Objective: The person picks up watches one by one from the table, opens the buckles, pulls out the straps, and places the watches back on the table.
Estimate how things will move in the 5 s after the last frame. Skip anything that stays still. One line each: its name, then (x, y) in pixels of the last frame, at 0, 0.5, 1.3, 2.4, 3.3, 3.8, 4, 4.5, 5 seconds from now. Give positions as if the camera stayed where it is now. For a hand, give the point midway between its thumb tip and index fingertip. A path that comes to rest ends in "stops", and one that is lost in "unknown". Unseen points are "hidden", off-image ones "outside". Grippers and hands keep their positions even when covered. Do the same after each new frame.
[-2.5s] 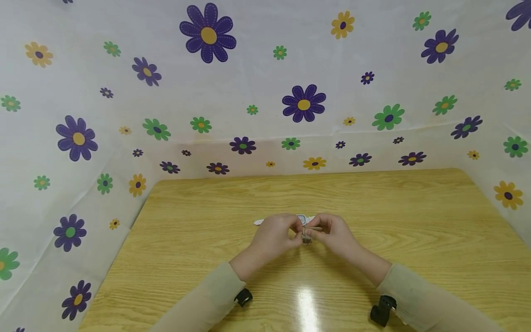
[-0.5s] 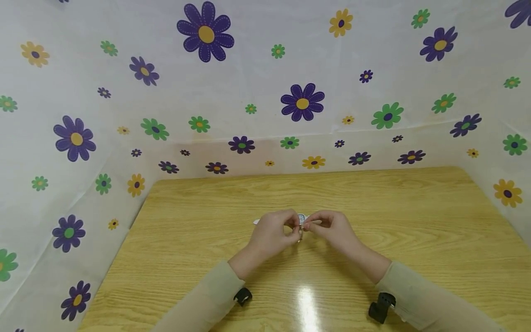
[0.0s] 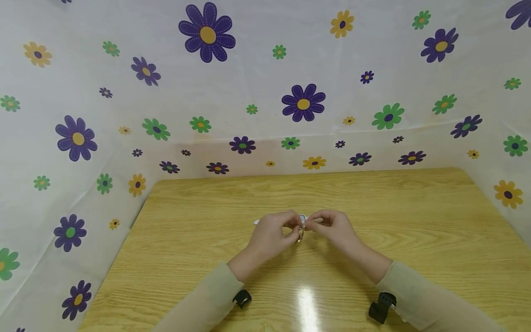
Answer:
left hand: (291, 224) (291, 224) (288, 221) (287, 218) (290, 219) (287, 219) (287, 218) (284, 218) (281, 217)

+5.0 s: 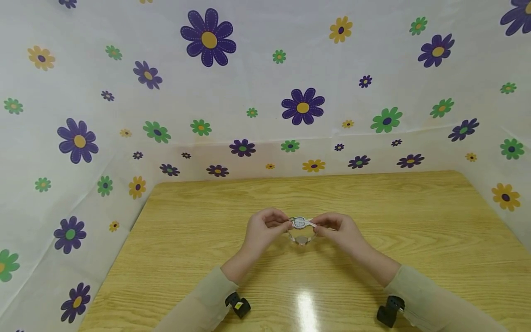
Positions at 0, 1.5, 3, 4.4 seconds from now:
left hand: (281, 219) (268, 225) (265, 235) (261, 233)
right hand: (301, 222) (309, 224) (313, 230) (322, 230)

